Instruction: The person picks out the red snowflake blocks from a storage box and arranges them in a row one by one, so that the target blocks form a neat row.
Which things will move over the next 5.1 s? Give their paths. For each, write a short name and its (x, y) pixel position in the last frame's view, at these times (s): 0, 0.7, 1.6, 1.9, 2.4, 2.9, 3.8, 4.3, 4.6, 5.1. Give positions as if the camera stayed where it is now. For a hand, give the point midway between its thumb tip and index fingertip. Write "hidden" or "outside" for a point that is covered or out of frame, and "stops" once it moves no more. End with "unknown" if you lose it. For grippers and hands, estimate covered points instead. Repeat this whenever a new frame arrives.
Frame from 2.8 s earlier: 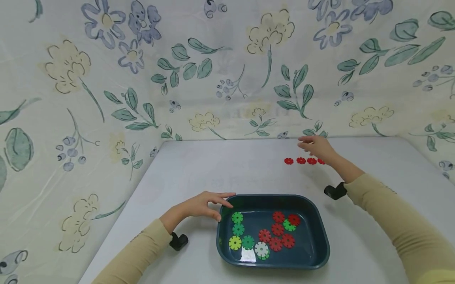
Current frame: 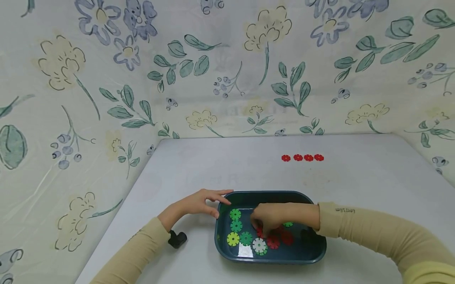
red snowflake block: (261, 232) (259, 217) (262, 195) (264, 175) (277, 150) (281, 156) (276, 159) stops
right hand: (255, 235) (253, 221) (257, 197) (260, 177) (272, 151) (276, 156) (273, 160) (274, 157) (282, 154) (282, 158)

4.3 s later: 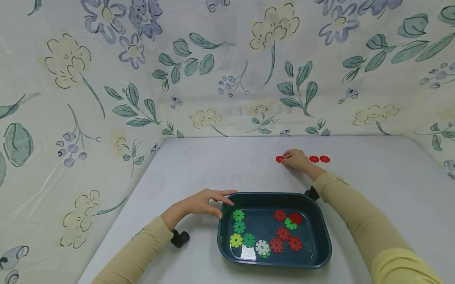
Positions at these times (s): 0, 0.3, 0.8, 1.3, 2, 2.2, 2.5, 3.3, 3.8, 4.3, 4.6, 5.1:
red snowflake block: (277, 246) (277, 246) (277, 246) (277, 246) (277, 246) (277, 246) (277, 246) (277, 246) (277, 246) (277, 247) (276, 247) (265, 237)
right hand: (279, 158) (287, 155) (287, 159) (297, 148) (294, 159) (295, 158) (298, 148) (281, 181) (266, 225) (267, 246) (266, 246) (254, 234)

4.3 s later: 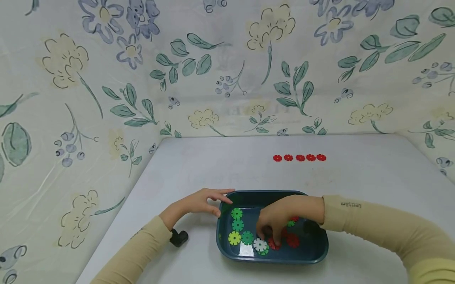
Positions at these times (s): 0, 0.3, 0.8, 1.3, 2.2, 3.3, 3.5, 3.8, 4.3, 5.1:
red snowflake block: (274, 244) (274, 244) (263, 235) (261, 231) (255, 197) (270, 152) (269, 156) stops
right hand: (265, 244) (264, 243) (252, 232) (254, 236) (247, 200) (264, 153) (264, 156) stops

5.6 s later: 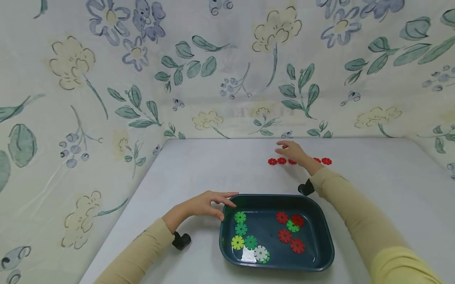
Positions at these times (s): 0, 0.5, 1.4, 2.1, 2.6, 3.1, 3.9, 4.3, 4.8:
red snowflake block: (297, 246) (297, 246) (297, 246) (297, 246) (297, 246) (297, 246) (297, 248) (298, 244) (286, 187)
left hand: (227, 214) (228, 214) (227, 213) (263, 199) (296, 230) (295, 241) (294, 248) (295, 245) (285, 185)
right hand: (272, 148) (297, 153) (315, 226) (319, 231) (318, 228) stops

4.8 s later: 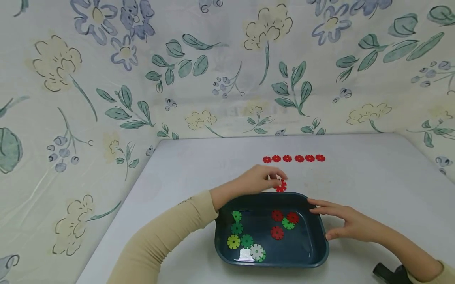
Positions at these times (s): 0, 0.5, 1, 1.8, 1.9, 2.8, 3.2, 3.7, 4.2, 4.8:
red snowflake block: (280, 185) (244, 161) (233, 168) (239, 167) (241, 167) (252, 163) (257, 161) stops
left hand: (279, 184) (240, 157) (228, 165) (230, 174) (232, 173) unknown

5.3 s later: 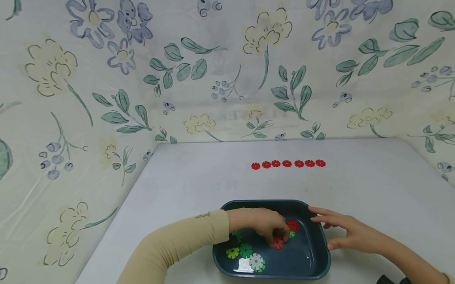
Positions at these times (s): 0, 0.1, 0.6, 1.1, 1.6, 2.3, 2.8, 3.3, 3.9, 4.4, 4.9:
red snowflake block: (278, 244) (278, 244) (279, 246) (283, 243) (279, 216) (250, 162) (239, 169) (240, 172) (243, 169) (246, 167) (246, 167)
left hand: (274, 244) (274, 244) (274, 247) (281, 246) (279, 219) (250, 163) (238, 168) (238, 171) (239, 169) stops

